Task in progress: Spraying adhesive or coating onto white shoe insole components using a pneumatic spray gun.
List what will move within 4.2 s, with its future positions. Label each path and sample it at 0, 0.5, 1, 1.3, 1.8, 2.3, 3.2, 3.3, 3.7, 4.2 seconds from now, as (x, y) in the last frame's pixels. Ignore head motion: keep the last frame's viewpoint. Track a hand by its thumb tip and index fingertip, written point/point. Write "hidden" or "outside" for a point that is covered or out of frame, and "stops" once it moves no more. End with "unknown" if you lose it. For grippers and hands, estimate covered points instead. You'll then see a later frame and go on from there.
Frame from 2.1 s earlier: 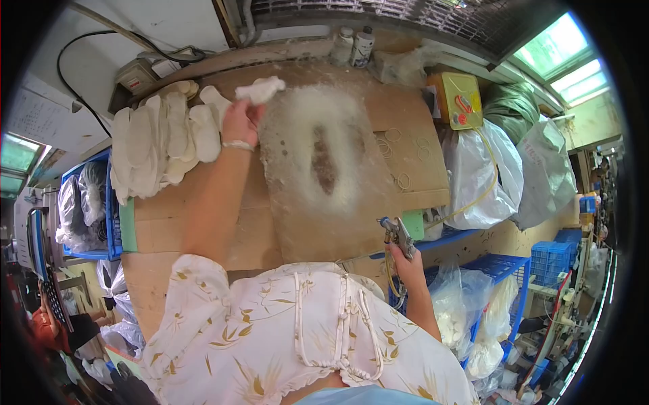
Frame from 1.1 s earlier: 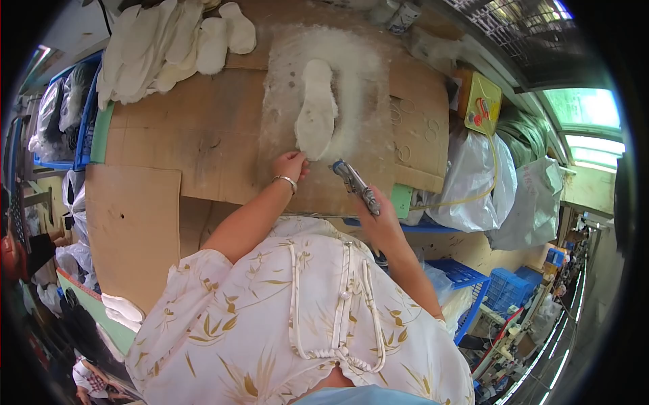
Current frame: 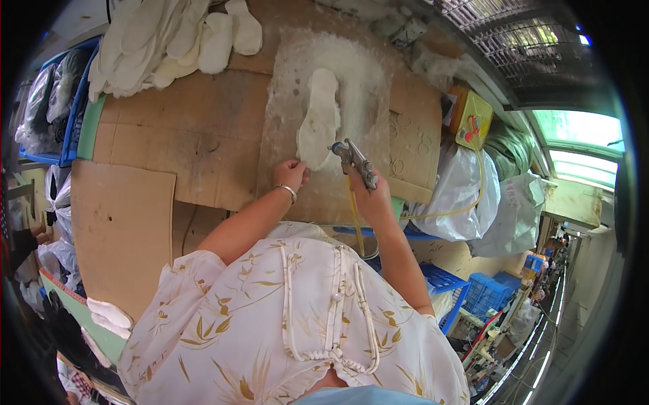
metal spray gun with yellow hose: (356, 162) (362, 123) (367, 90) (373, 102) (373, 133) (366, 164) (366, 130) (367, 120) (393, 146) (336, 178)
white shoe insole: (319, 119) (320, 119) (319, 121) (319, 121) (318, 120) (318, 120) (317, 119) (318, 119) (321, 112) (136, 216)
left hand: (304, 163)/(305, 167) (305, 164)/(305, 168) (305, 164)/(306, 168) (304, 164)/(305, 168) (303, 164)/(304, 167) (303, 164)/(304, 166) (304, 163)/(304, 167) (304, 162)/(305, 166) (313, 146)/(312, 146) (128, 232)/(129, 218)
right hand: (351, 172)/(353, 178) (356, 133)/(360, 143) (363, 101)/(363, 114) (370, 109)/(371, 129) (367, 144)/(370, 157) (362, 174)/(364, 180) (362, 142)/(367, 153) (362, 133)/(366, 144) (386, 156)/(380, 156) (342, 188)/(338, 187)

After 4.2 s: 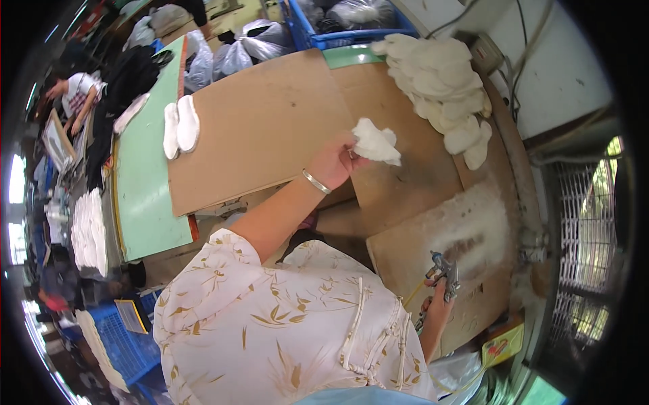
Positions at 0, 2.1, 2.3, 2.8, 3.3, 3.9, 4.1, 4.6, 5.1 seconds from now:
metal spray gun with yellow hose: (445, 273) (435, 291) (440, 305) (435, 313) (425, 323) (442, 347) (447, 328) (436, 300) (447, 291)
white shoe insole: (375, 143) (206, 112) stops
white shoe insole: (438, 56) (438, 56) (438, 56) (431, 53) (510, 160) (439, 242) (438, 244) (439, 248) (440, 250)
left hand: (350, 136)/(359, 134) (350, 137)/(348, 136) (420, 112)/(415, 107) (459, 74)/(452, 72) (524, 158)/(522, 155) (421, 254)/(417, 252) (417, 256)/(413, 256) stops
right hand: (443, 281)/(438, 279) (426, 295)/(420, 296) (433, 307)/(428, 306) (427, 314)/(422, 313) (420, 321)/(414, 319) (435, 346)/(431, 341) (438, 331)/(438, 327) (430, 304)/(428, 307) (441, 293)/(435, 300)

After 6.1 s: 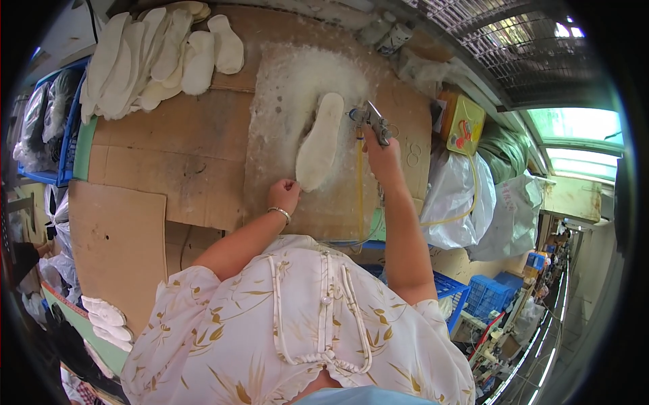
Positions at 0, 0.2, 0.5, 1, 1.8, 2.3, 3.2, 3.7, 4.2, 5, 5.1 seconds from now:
metal spray gun with yellow hose: (372, 122) (376, 116) (375, 132) (368, 163) (344, 206) (363, 166) (389, 179) (296, 205) (241, 245) (275, 232) (288, 229)
white shoe insole: (319, 142) (320, 142) (318, 142) (319, 143) (319, 143) (320, 142) (292, 165) (67, 262) (69, 297) (95, 298) (95, 292)
left hand: (296, 184)/(295, 187) (296, 184)/(295, 187) (296, 184)/(295, 186) (296, 182)/(296, 185) (296, 181)/(296, 183) (296, 182)/(296, 185) (280, 165)/(278, 163) (71, 271)/(71, 265) (79, 296)/(79, 295) (126, 304)/(128, 300) (126, 303)/(130, 300)
right hand: (365, 130)/(366, 142) (370, 125)/(371, 138) (371, 138)/(372, 155) (363, 172)/(363, 180) (339, 216)/(344, 220) (357, 174)/(358, 182) (392, 188)/(385, 189) (305, 213)/(303, 214) (242, 252)/(253, 256) (275, 239)/(280, 240) (288, 235)/(292, 236)

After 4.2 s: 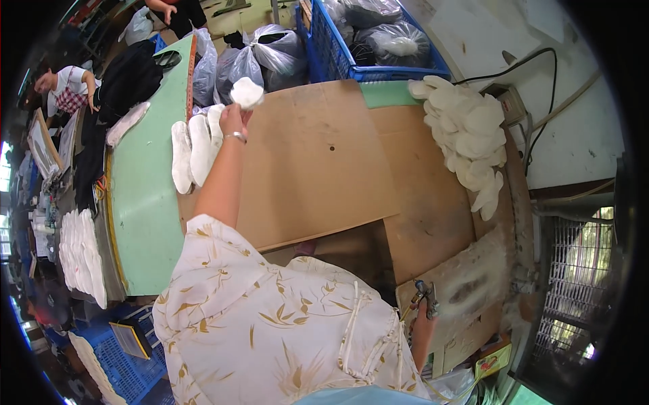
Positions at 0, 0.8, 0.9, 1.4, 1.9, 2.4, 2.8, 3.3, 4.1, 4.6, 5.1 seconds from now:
metal spray gun with yellow hose: (427, 297) (437, 310) (438, 315) (456, 335) (442, 349) (442, 343) (438, 348) (429, 351) (434, 362) (441, 394) (439, 381)
white shoe insole: (246, 93) (257, 136) (265, 139) stops
white shoe insole: (485, 192) (485, 192) (485, 192) (485, 192) (487, 196) (486, 195) (485, 197) (483, 194) (515, 275) (466, 288) (509, 289)
left hand: (240, 106)/(239, 105) (246, 172)/(249, 174) (247, 172)/(250, 175) (428, 225)/(425, 216) (478, 227)/(480, 215) (473, 220)/(474, 214) (481, 214)/(480, 208) (471, 217)/(472, 211) (510, 262)/(509, 259) (443, 281)/(438, 278) (510, 282)/(509, 281)
right hand: (426, 301)/(418, 306) (435, 312)/(429, 314) (437, 317)/(431, 318) (447, 339)/(443, 338) (437, 351)/(434, 349) (437, 344)/(432, 343) (432, 349)/(427, 348) (424, 351)/(419, 349) (429, 362)/(425, 360) (438, 394)/(433, 392) (431, 383)/(429, 380)

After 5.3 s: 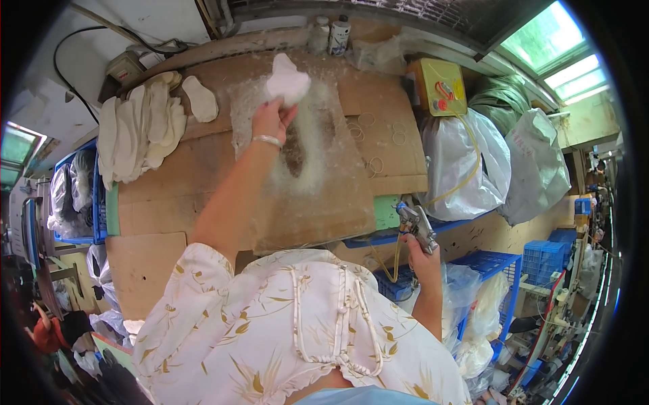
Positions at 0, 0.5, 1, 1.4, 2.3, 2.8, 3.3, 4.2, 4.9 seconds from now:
metal spray gun with yellow hose: (417, 226) (452, 211) (327, 209) (323, 211) (309, 153) (300, 118) (315, 133) (327, 195) (313, 152)
white shoe insole: (287, 81) (284, 154) (280, 156) (279, 156) stops
left hand: (280, 100)/(281, 100) (289, 193)/(288, 195) (291, 199)/(293, 202) stops
right hand: (411, 238)/(407, 239) (444, 225)/(440, 217) (329, 224)/(332, 216) (323, 222)/(328, 217) (308, 163)/(314, 170) (298, 128)/(306, 137) (310, 144)/(319, 153) (326, 206)/(333, 207) (310, 164)/(319, 169)

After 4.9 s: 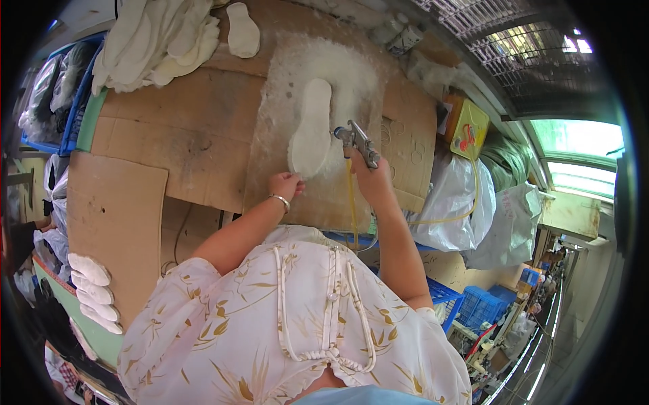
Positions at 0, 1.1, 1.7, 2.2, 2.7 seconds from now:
metal spray gun with yellow hose: (358, 143) (336, 167) (253, 203) (258, 206) (327, 201)
white shoe insole: (310, 129) (70, 227) (58, 259) (78, 257) (81, 256)
left hand: (298, 174)/(300, 179) (89, 209)/(88, 202) (75, 252)/(74, 250) (110, 250)/(114, 249) (153, 162)/(155, 161)
right hand: (352, 154)/(355, 162) (341, 175)/(337, 175) (254, 211)/(261, 211) (260, 213)/(265, 218) (324, 212)/(322, 218)

